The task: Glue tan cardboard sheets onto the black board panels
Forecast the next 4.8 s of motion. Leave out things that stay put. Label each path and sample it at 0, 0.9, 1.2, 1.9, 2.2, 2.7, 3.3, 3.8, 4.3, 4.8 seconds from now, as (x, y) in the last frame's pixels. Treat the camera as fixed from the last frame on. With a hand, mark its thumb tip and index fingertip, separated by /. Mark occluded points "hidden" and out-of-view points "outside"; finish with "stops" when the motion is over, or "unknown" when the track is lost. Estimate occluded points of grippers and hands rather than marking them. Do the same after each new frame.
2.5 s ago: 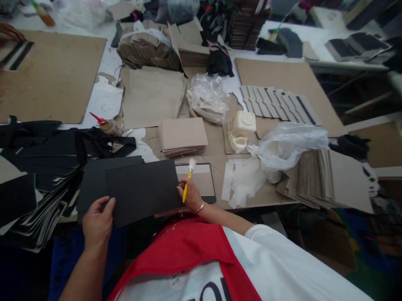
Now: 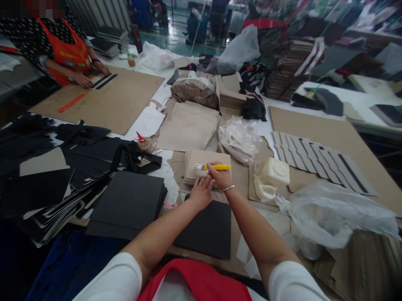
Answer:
yellow-handled glue brush: (212, 167) (244, 160) (243, 164) (238, 175) (236, 180) (265, 219) (239, 224) (235, 221) stops
tan cardboard sheet: (209, 165) (209, 165) (209, 165) (212, 157) (199, 156) (222, 204) (206, 220) stops
left hand: (213, 196)/(213, 180) (213, 191)/(214, 182) (213, 181)/(214, 176) (207, 174)/(209, 173) (193, 177)/(189, 172) (190, 204)/(190, 201) (183, 221)/(182, 224) stops
right hand: (208, 165)/(208, 166) (241, 158)/(238, 160) unknown

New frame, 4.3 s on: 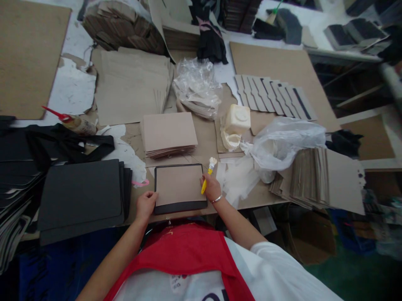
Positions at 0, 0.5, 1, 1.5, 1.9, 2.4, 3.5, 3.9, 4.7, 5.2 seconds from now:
yellow-handled glue brush: (208, 176) (208, 174) (206, 175) (209, 172) (200, 173) (171, 170) (223, 198) (229, 197) (243, 191) (224, 173)
white translucent strip: hidden hidden hidden hidden hidden hidden (220, 181) (223, 182) (225, 195) (193, 181)
left hand: (157, 193)/(157, 197) (157, 193)/(156, 197) (155, 193)/(154, 196) (162, 190)/(162, 185) (181, 192)/(180, 177) (177, 196)/(179, 188) (194, 200)/(195, 194) (203, 198)/(204, 192) (226, 192)/(226, 193) (179, 190)/(175, 193)
right hand: (202, 179)/(202, 177) (201, 179)/(201, 176) (200, 179)/(201, 177) (201, 178)/(203, 173) (194, 179)/(194, 174) (165, 168)/(166, 170) (219, 202)/(216, 199) (226, 197)/(222, 193) (229, 198)/(232, 189) (214, 174)/(218, 172)

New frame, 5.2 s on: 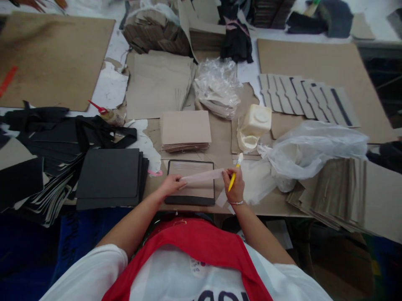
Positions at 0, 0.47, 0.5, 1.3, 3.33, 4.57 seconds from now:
yellow-handled glue brush: (235, 173) (219, 165) (218, 165) (218, 164) (203, 180) (207, 173)
white translucent strip: (202, 176) (190, 165) (190, 165) (189, 165) (186, 168) hidden
black board panel: (109, 175) (109, 175) (109, 175) (109, 175) (100, 178) (188, 184)
left hand: (188, 183)/(184, 186) (173, 165)/(171, 169) (173, 164)/(171, 169) (173, 165)/(171, 169) (74, 178)/(71, 174) (192, 210)/(196, 198)
right hand: (224, 173)/(228, 171) (210, 167)/(213, 163) (210, 167)/(214, 163) (210, 166)/(213, 162) (193, 185)/(195, 177) (204, 174)/(200, 171)

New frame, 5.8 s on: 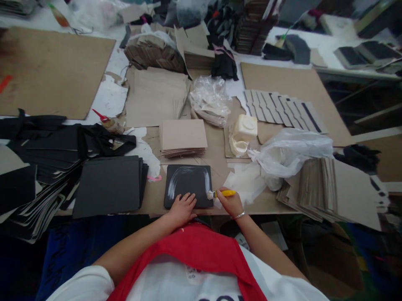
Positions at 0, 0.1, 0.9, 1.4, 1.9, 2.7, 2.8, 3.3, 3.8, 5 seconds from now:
yellow-handled glue brush: (221, 193) (223, 180) (200, 120) (225, 143) (222, 155) (219, 180) (219, 179) (219, 178) (218, 178) (217, 176)
tan cardboard sheet: (184, 135) (184, 135) (184, 135) (184, 135) (188, 134) (189, 185) stops
left hand: (196, 214)/(197, 202) (197, 204)/(198, 194) (193, 160)/(192, 149) (190, 148)/(190, 144) (182, 155)/(179, 153) (167, 193)/(167, 197) (167, 193)/(167, 197) (169, 191)/(167, 196) (170, 191)/(167, 198) (168, 191)/(163, 195)
right hand: (218, 190)/(217, 192) (219, 177)/(217, 176) (197, 119)/(195, 120) (220, 141)/(219, 142) (213, 153)/(215, 151) (211, 182)/(214, 182) (211, 181)/(213, 181) (210, 181)/(213, 179) stops

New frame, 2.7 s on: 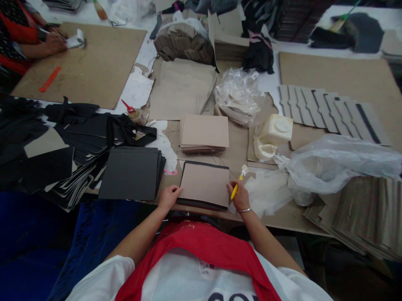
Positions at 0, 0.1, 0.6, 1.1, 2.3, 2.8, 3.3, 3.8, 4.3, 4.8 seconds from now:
yellow-handled glue brush: (238, 183) (238, 182) (237, 181) (236, 181) (235, 178) (212, 172) (236, 176) (208, 168) (256, 184) (245, 202)
white translucent strip: hidden hidden hidden hidden hidden hidden hidden hidden (243, 200) (246, 192)
left hand: (182, 188)/(181, 192) (182, 188)/(181, 192) (183, 186)/(181, 191) (184, 187)/(181, 192) (183, 186)/(177, 189) (201, 178)/(204, 170) (197, 186)/(199, 175) (200, 195)/(205, 188) (202, 195)/(205, 189) (213, 199)/(216, 193)
right hand: (229, 184)/(232, 184) (228, 183)/(231, 183) (227, 183)/(230, 181) (228, 184)/(229, 181) (225, 183)/(229, 179) (207, 180)/(203, 174) (226, 178)/(229, 171) (205, 164)/(206, 166) (252, 182)/(249, 177) (239, 207)/(236, 204)

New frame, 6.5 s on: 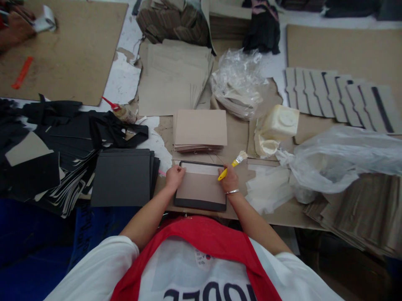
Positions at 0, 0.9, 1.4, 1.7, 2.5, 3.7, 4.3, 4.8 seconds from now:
yellow-handled glue brush: (232, 166) (228, 176) (200, 188) (170, 187) (200, 191) (282, 158) (301, 164) (195, 132)
black board panel: (121, 177) (121, 177) (126, 177) (125, 177) (163, 185) (202, 188) stops
left hand: (185, 168)/(183, 173) (187, 183)/(183, 167) (113, 181)/(93, 176) (108, 183)/(94, 180) (139, 187)/(136, 182) unknown
right hand: (220, 169)/(222, 166) (224, 183)/(221, 178) (191, 196)/(190, 190) (163, 197)/(161, 189) (192, 198)/(191, 194) (277, 157)/(275, 156) (293, 158)/(291, 161) (192, 129)/(194, 130)

